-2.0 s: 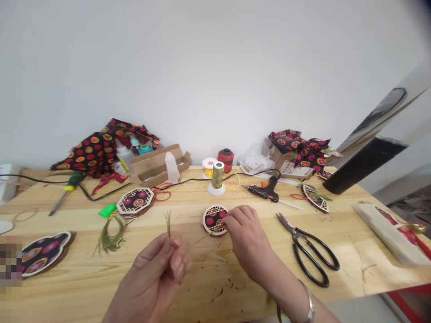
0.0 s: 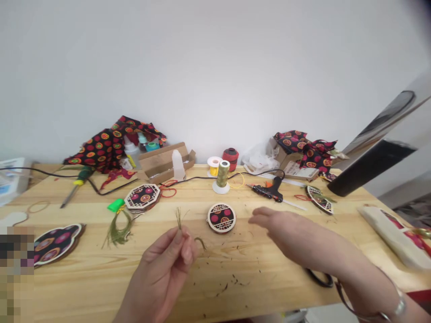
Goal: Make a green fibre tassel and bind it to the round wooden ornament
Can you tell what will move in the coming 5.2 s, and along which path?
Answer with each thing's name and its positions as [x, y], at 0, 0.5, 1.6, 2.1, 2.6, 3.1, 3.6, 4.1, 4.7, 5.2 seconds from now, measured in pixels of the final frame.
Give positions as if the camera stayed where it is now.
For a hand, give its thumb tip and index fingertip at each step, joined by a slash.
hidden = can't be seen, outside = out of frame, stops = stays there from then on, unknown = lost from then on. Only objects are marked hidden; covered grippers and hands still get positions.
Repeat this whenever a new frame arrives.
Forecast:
green fibre bundle: [187, 236] [198, 233] [202, 234] [206, 234] [212, 231] [216, 232] [226, 255] [227, 258] [226, 251] [220, 258]
left hand: [189, 232]/[189, 238] [201, 233]/[202, 249] [201, 230]/[205, 217] [204, 229]/[207, 218] [195, 226]/[196, 219] [196, 226]/[199, 223] [197, 225]/[198, 213] [227, 263]/[240, 241] [223, 255]/[230, 265] [226, 249]/[226, 257]
right hand: [273, 227]/[251, 227] [213, 237]/[201, 224] [211, 239]/[196, 226] [211, 242]/[205, 249] [235, 233]/[234, 243] [242, 232]/[241, 243] [233, 255]/[233, 267] [234, 255]/[234, 274] [235, 243]/[235, 256] [239, 234]/[235, 240]

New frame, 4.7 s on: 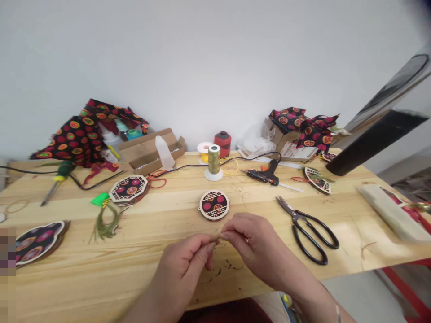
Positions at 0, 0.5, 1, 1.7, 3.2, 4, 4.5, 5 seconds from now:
green fibre bundle: [215, 240] [208, 248] [184, 248] [183, 247] [192, 255] [196, 259] [190, 257] [176, 255]
black-handled scissors: [304, 225] [304, 225] [300, 224] [298, 224] [237, 262] [237, 256] [237, 257] outside
left hand: [212, 244]/[220, 254] [214, 239]/[216, 246] [193, 224]/[197, 224] [191, 219]/[194, 222] [197, 230]/[203, 233] [203, 234]/[207, 246] [195, 228]/[199, 234] [178, 227]/[183, 227]
right hand: [225, 232]/[225, 245] [228, 222]/[225, 229] [307, 226]/[307, 226] [309, 234]/[303, 223] [234, 282]/[230, 282] [229, 265]/[237, 281] [228, 278]/[247, 288] outside

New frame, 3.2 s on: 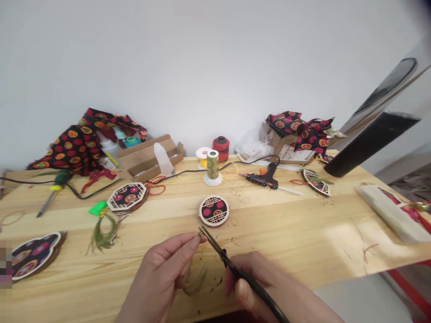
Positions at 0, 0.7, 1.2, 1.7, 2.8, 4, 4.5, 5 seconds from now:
green fibre bundle: [193, 265] [196, 268] [191, 267] [176, 265] [177, 267] [200, 256] [203, 249] [207, 250]
black-handled scissors: [238, 272] [238, 265] [238, 266] outside [306, 218] [312, 222] stops
left hand: [197, 238]/[203, 241] [203, 242]/[208, 254] [195, 236]/[199, 242] [178, 236]/[182, 235] [180, 236]/[186, 235] [203, 232]/[209, 235] [206, 231]/[210, 243] [211, 234]/[215, 242]
right hand: [235, 292]/[232, 292] [230, 275]/[239, 291] [230, 288]/[249, 298] outside [300, 217]/[298, 212] [219, 238]/[221, 246] [212, 233]/[210, 241] [221, 231]/[215, 238]

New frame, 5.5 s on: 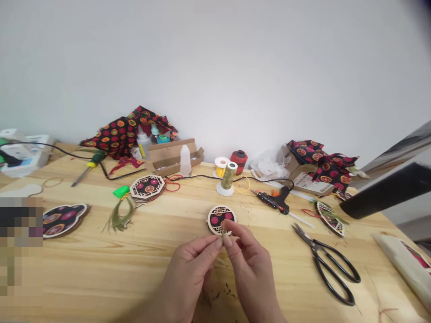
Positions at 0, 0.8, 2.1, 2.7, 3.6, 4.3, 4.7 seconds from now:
green fibre bundle: [215, 251] [217, 264] [223, 260] [223, 259] [227, 259] [220, 260] [222, 261]
left hand: [224, 241]/[231, 241] [228, 246]/[232, 250] [226, 248]/[227, 266] [234, 258]/[225, 271] [232, 255]/[232, 252] [224, 251]/[229, 254] [225, 253]/[229, 264]
right hand: [227, 238]/[224, 225] [227, 247]/[225, 244] [237, 239]/[235, 248] [235, 242]/[235, 250] [239, 239]/[239, 249] [266, 229]/[259, 228] [229, 254]/[231, 255]

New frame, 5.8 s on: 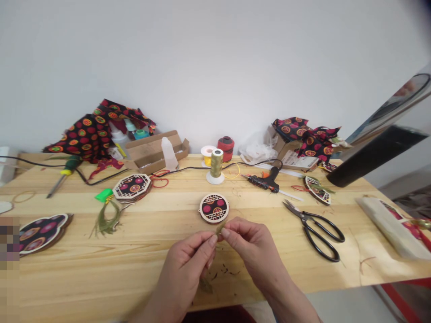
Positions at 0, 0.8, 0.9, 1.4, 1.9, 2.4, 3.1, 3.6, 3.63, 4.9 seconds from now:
green fibre bundle: [213, 246] [212, 246] [212, 246] [214, 247] [214, 247] [218, 246] [235, 238] [223, 245] [221, 244] [222, 260]
left hand: [218, 237]/[223, 249] [214, 236]/[219, 248] [215, 236]/[221, 244] [217, 239]/[226, 241] [216, 238]/[220, 252] [222, 241]/[221, 264] [204, 240]/[207, 241] [220, 252]/[213, 268] [220, 252]/[214, 266] [211, 228]/[208, 245]
right hand: [222, 231]/[219, 239] [223, 229]/[219, 239] [223, 229]/[220, 239] [225, 227]/[225, 239] [220, 238]/[215, 232] [224, 231]/[230, 244] [243, 217]/[245, 228] [215, 282]/[211, 290] [212, 286]/[211, 294] [243, 291]/[240, 297]

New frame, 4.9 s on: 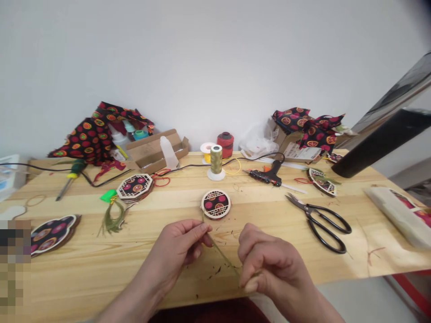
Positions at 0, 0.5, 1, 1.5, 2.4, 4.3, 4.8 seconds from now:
green fibre bundle: [223, 254] [224, 239] [230, 237] [234, 242] [248, 228] [211, 246] [210, 258]
left hand: [212, 223]/[210, 241] [209, 224]/[207, 225] [212, 232]/[206, 252] [234, 249]/[242, 240] [211, 227]/[218, 238] [217, 238]/[221, 248] [216, 241]/[220, 252]
right hand: [242, 284]/[240, 289] [255, 244]/[258, 259] [253, 232]/[253, 243] [246, 235]/[248, 250] [302, 215]/[307, 231] outside unknown

